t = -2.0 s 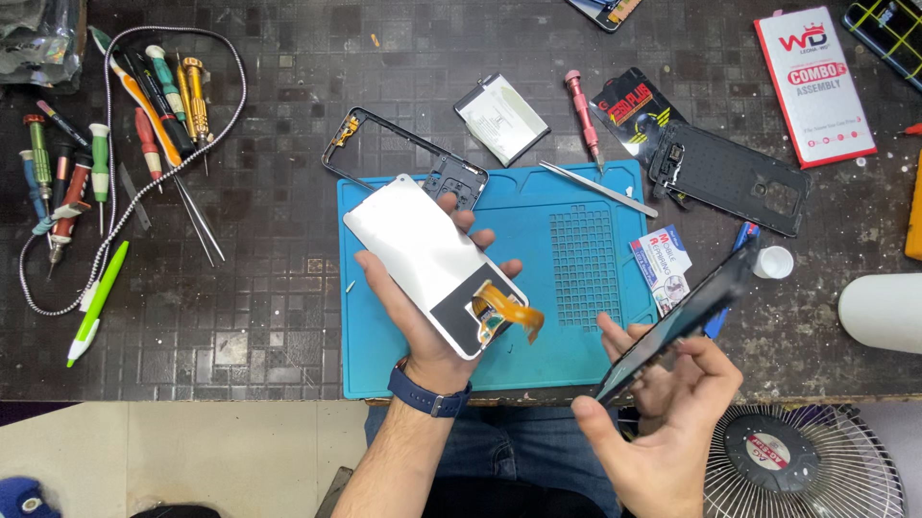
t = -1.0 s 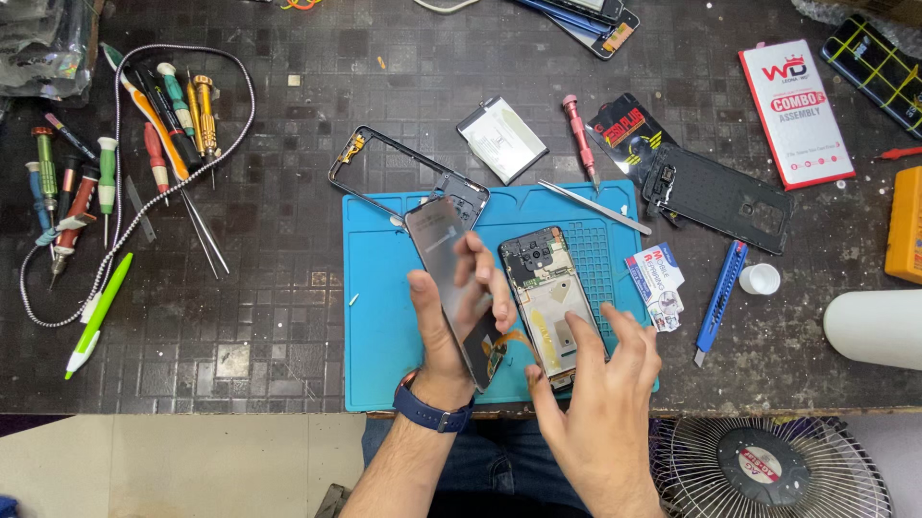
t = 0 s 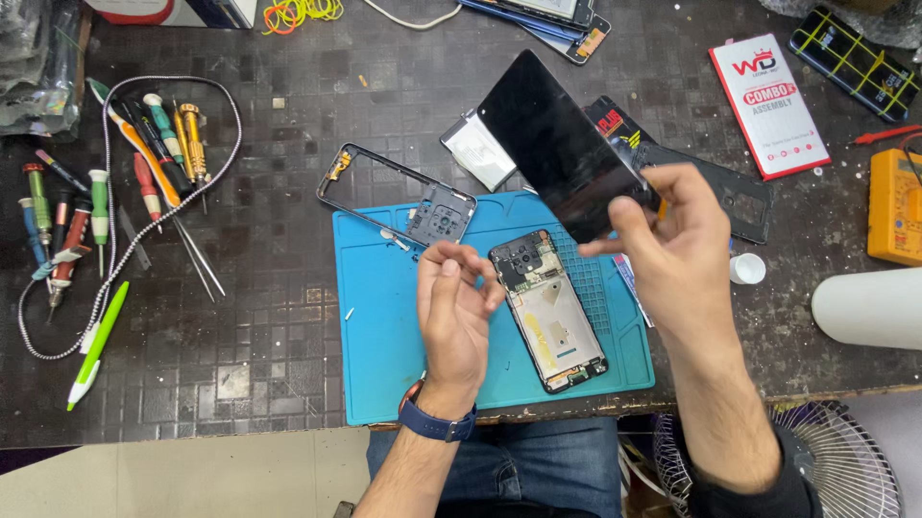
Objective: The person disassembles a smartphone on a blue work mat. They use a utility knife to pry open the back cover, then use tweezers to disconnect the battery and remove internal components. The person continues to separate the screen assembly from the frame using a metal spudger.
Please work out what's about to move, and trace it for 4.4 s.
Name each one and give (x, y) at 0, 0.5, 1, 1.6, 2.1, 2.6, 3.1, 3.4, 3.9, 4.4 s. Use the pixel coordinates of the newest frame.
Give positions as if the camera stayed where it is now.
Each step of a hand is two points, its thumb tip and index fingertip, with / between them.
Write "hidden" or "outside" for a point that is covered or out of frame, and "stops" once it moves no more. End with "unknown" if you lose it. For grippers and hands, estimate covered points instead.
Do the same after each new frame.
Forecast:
phone screen assembly with orange flex cable: (563, 147) outside (691, 17) (666, 34) stops
phone body with black and silver plate: (549, 311) (549, 311) (549, 311) (549, 311) (576, 289) (522, 302) (509, 303) (505, 304) stops
flat silver metal tweezers: (581, 208) (581, 208) (581, 208) (581, 208) (581, 208) (581, 208) (548, 195) (588, 187) (597, 313) (625, 417)
left hand: (450, 262)/(458, 250) (458, 273)/(481, 269) (419, 281)/(460, 280) (381, 302)/(436, 294) (407, 279)/(441, 282) (530, 265)/(509, 235) (507, 270)/(492, 241) (502, 271)/(483, 245) (498, 277)/(476, 252) (498, 276)/(476, 251)
right hand: (618, 199)/(623, 187) (727, 51)/(741, 38) (708, 49)/(728, 19) (526, 374)/(581, 298) (601, 351)/(604, 306) (567, 354)/(550, 322) (546, 207)/(552, 178) (587, 191)/(598, 181) (626, 360)/(617, 320) (581, 382)/(604, 377)

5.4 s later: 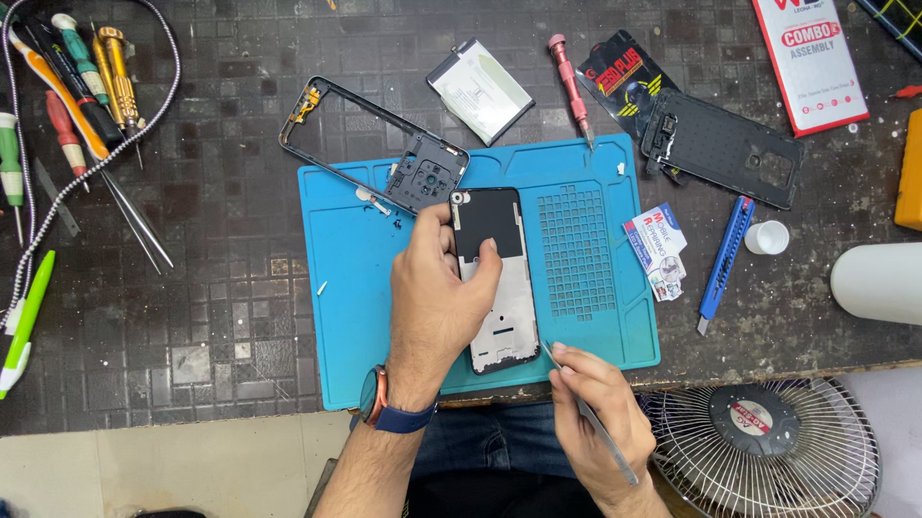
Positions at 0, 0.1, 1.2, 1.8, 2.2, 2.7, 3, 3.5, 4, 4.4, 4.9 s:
flat silver metal tweezers: (591, 414) (595, 414) (591, 412) (592, 403) (595, 383) (592, 357) (588, 337) (594, 331) (594, 287) (594, 263) (609, 350)
right hand: (551, 373)/(571, 371) (554, 373)/(574, 371) (552, 367)/(567, 362) (557, 360)/(565, 352) (552, 339)/(565, 336) (556, 327)/(565, 318) (550, 305)/(558, 299) (555, 305)/(560, 300) (554, 280)/(554, 273) (549, 257)/(551, 244) (562, 343)/(559, 333)

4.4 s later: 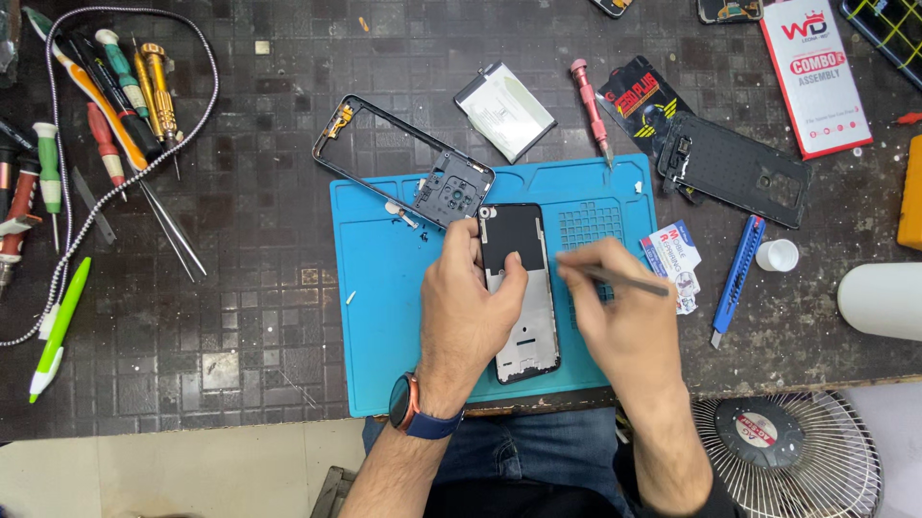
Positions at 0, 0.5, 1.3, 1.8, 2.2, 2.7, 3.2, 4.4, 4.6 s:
phone body with black and silver plate: (519, 292) (516, 291) (502, 283) (497, 374) (474, 363) (455, 344) (454, 343) (456, 341) (463, 340)
flat silver metal tweezers: (611, 276) (623, 361) (651, 354) (657, 386) (679, 373) (605, 397) (603, 396) (587, 372) (589, 358)
left hand: (515, 256)/(491, 232) (513, 256)/(491, 232) (492, 277)/(457, 249) (468, 374)/(502, 305) (519, 375)/(475, 308) (491, 348)/(450, 299) (486, 345)/(447, 296) (490, 343)/(452, 294) (492, 339)/(457, 293)
right hand: (565, 269)/(568, 257) (576, 353)/(573, 343) (600, 347)/(584, 339) (596, 379)/(579, 371) (627, 357)/(644, 341) (563, 370)/(581, 363) (560, 368)/(576, 363) (555, 350)/(569, 343) (552, 329)/(566, 326)

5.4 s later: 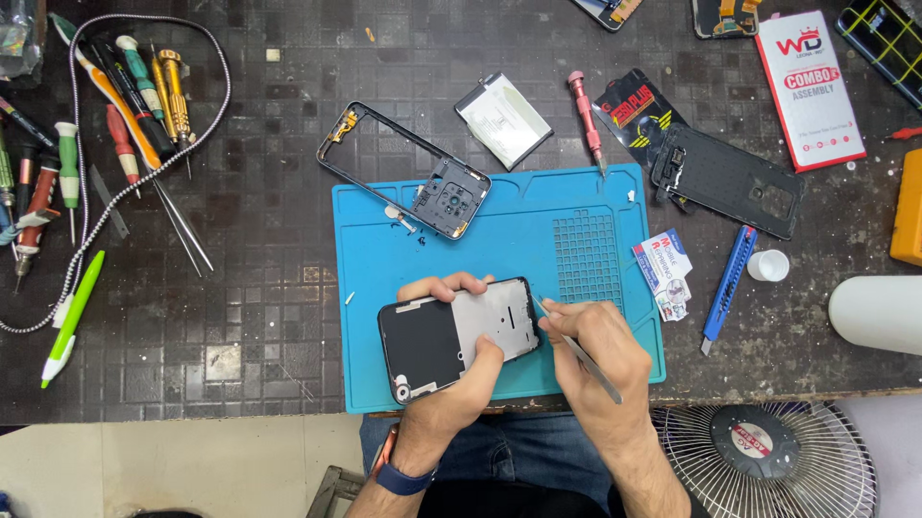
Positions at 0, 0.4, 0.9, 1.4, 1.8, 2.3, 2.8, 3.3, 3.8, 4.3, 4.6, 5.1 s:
phone body with black and silver plate: (458, 340) (455, 330) (451, 332) (446, 323) (453, 324) (493, 324) (517, 309) stops
flat silver metal tweezers: (581, 354) (573, 329) (565, 331) (563, 326) (599, 326) (647, 380) (627, 438) (636, 435) (627, 427) (630, 425) (628, 416) (610, 393)
left hand: (485, 337)/(452, 294) (481, 332)/(448, 287) (480, 332)/(445, 288) (473, 328)/(440, 277) (474, 331)/(443, 279) (493, 310)/(493, 313) (517, 269)/(489, 265) stops
right hand: (544, 323)/(558, 322) (535, 306)/(546, 305) (525, 301)/(540, 304) (523, 296)/(541, 303) (544, 301)/(564, 297) (597, 353)/(617, 345) (589, 400)/(611, 398) (594, 397)/(617, 395) (591, 387)/(605, 388) (592, 382)/(608, 379) (590, 378)/(604, 373) (582, 370)/(591, 360)

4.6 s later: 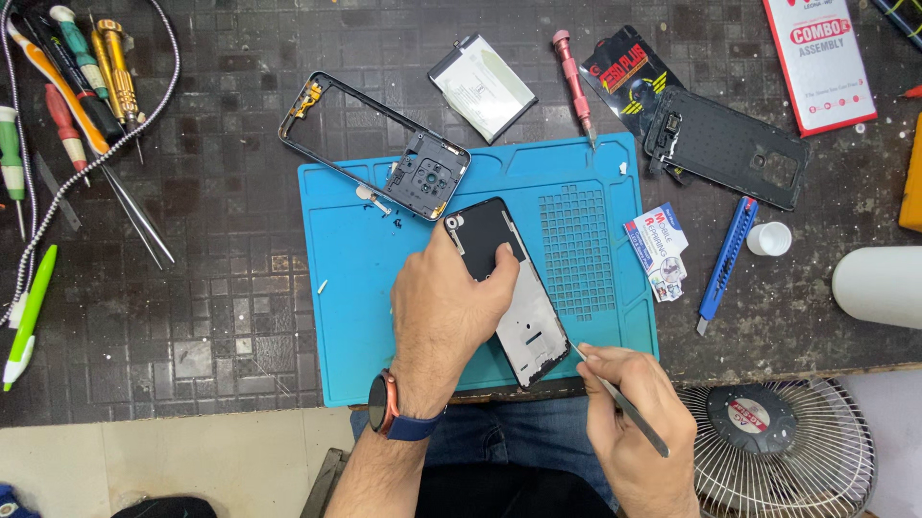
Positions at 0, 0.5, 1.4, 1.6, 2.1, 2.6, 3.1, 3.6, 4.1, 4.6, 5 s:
phone body with black and silver plate: (506, 292) (507, 291) (511, 291) (510, 292) (510, 291) (508, 288) (508, 288) (504, 289) (532, 338) (541, 417) (503, 293)
flat silver metal tweezers: (621, 400) (602, 378) (609, 359) (609, 374) (612, 368) (646, 389) (564, 414) (621, 420) (617, 366) (550, 383) (665, 306)
left hand: (506, 251)/(477, 245) (506, 252)/(479, 248) (507, 249)/(478, 246) (507, 250)/(478, 244) (507, 248)/(478, 240) (509, 250)/(479, 238) (505, 249)/(476, 234) (504, 251)/(478, 231) (504, 359)/(523, 266) (559, 390)/(555, 372) (503, 283)/(483, 292)
right hand: (582, 362)/(596, 357) (574, 354)/(583, 345) (567, 327)/(582, 324) (571, 335)/(582, 331) (572, 337)/(583, 331) (594, 368)/(603, 362) (561, 371)/(561, 352) (596, 364)/(601, 353) (584, 337)/(578, 331) (563, 361)/(552, 322) (644, 316)/(617, 306)

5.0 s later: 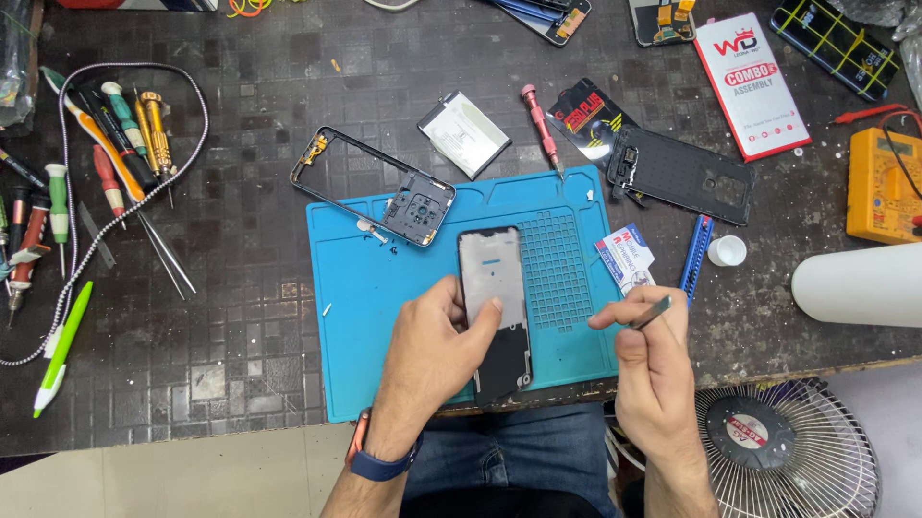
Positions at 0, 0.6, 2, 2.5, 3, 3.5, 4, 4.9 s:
flat silver metal tweezers: (644, 317) (617, 387) (581, 426) (595, 403) (586, 375) (583, 348) (577, 319) (566, 238)
left hand: (495, 304)/(477, 314) (481, 283)/(470, 293) (487, 282)/(479, 286) stops
right hand: (625, 327)/(600, 320) (571, 372)/(581, 353) (547, 387)/(552, 379) (551, 375)/(559, 366) (545, 349)/(552, 341) (542, 329)/(547, 320) (538, 311)/(539, 302) (525, 250)/(532, 244)

